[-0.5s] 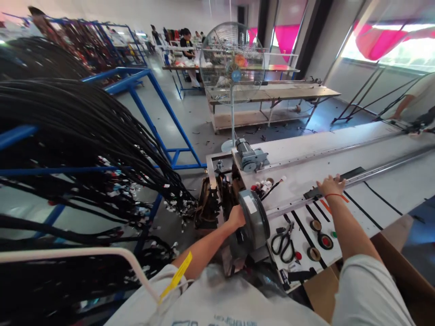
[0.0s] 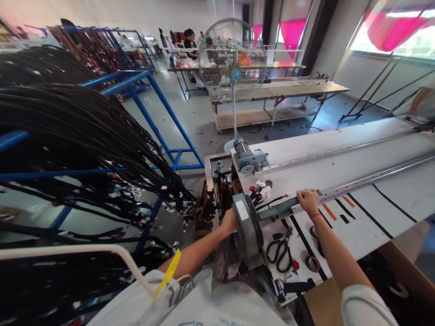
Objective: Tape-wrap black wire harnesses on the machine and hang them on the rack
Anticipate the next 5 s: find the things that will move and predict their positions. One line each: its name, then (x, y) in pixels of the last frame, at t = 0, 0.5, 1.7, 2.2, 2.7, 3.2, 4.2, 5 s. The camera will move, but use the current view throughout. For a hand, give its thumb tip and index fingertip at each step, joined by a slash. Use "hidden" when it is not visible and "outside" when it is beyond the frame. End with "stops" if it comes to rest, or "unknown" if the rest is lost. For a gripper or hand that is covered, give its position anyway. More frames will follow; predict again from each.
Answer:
black wire harness with connectors: hidden (240, 221) (216, 231) (230, 231) (226, 231) (226, 231) (215, 237) (218, 232)
sliding clamp carriage with long dark lever: (285, 206) (292, 211) (265, 211) stops
right hand: (298, 192)/(300, 201) (301, 208)/(301, 199) (300, 259)/(323, 283) (302, 266)/(325, 287) (305, 265)/(325, 287) (306, 267)/(325, 287) (301, 262)/(325, 286) (302, 265)/(326, 286)

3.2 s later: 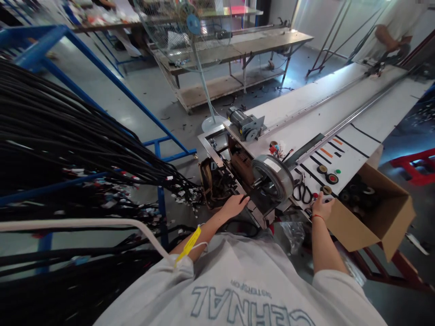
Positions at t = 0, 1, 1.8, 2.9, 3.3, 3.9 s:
black wire harness with connectors: (254, 189) (247, 197) (247, 192) (245, 195) (252, 193) (245, 201)
left hand: (247, 197)/(244, 205) (238, 202)/(236, 209) (239, 201)/(238, 209) (237, 205)/(234, 214) (250, 197)/(246, 205) (235, 216)/(230, 220)

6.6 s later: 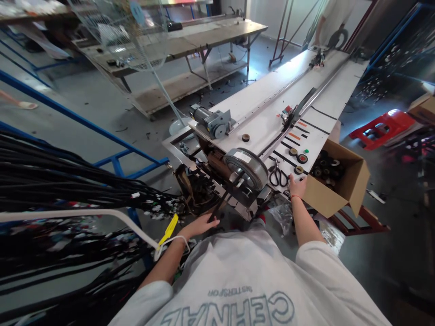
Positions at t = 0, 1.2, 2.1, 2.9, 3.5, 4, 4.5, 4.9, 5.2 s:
black wire harness with connectors: (226, 194) (234, 189) (237, 182) (241, 170) (236, 177) (239, 176) (240, 173) (237, 185) (235, 183)
black scissors: (278, 175) (278, 175) hidden (246, 197) (282, 196) (275, 173) stops
left hand: (220, 219)/(214, 225) (224, 209)/(219, 218) (236, 173)/(236, 182) (231, 169)/(223, 167) (232, 177)/(238, 182) (240, 173)/(239, 182) (237, 179)/(234, 177) (242, 188)/(238, 192) (237, 200)/(230, 203)
right hand: (291, 174)/(306, 177) (293, 174)/(306, 177) (238, 134)/(240, 144) (250, 186)/(241, 207) (285, 191)/(283, 212) (287, 166)/(289, 165) (297, 155)/(305, 153) stops

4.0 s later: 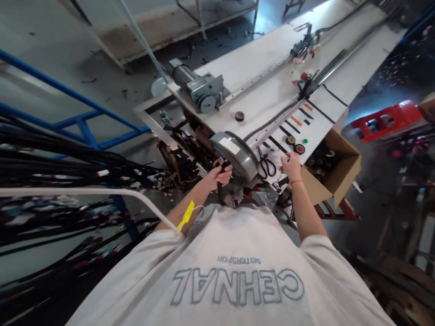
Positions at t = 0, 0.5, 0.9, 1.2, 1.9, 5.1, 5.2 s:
black wire harness with connectors: (227, 165) (229, 161) (224, 175) (222, 174) (215, 162) (210, 183) (207, 187)
left hand: (229, 161)/(226, 171) (225, 168)/(222, 164) (229, 179)/(224, 183) (221, 194)/(213, 196) (207, 167)/(209, 174) (200, 198)/(195, 200) (191, 205)/(187, 208)
right hand: (283, 158)/(285, 156) (296, 146)/(305, 145) (296, 146)/(306, 144) (295, 147)/(306, 144) (251, 170)/(250, 160) unknown

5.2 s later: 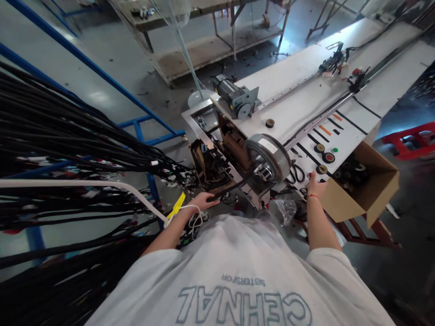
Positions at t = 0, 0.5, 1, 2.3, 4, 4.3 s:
black wire harness with connectors: (235, 186) (229, 187) (237, 183) (241, 181) (244, 156) (243, 158)
black scissors: (296, 171) (296, 171) (296, 171) (296, 171) (261, 197) (246, 172)
left hand: (220, 200)/(215, 203) (209, 205)/(209, 208) (225, 193)/(225, 195) (228, 197)/(227, 200) (244, 144)/(243, 153) (243, 148)/(237, 155)
right hand: (313, 172)/(323, 180) (312, 172)/(322, 179) (312, 173)/(321, 179) (313, 171)/(322, 177) (273, 187)/(254, 203) (251, 158)/(244, 180)

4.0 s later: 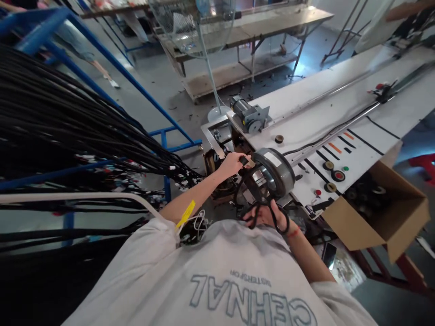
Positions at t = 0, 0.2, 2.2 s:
black scissors: (264, 208) (251, 183) (285, 180)
right hand: (274, 198)/(255, 213) (256, 169)/(248, 190) (364, 220)/(357, 218)

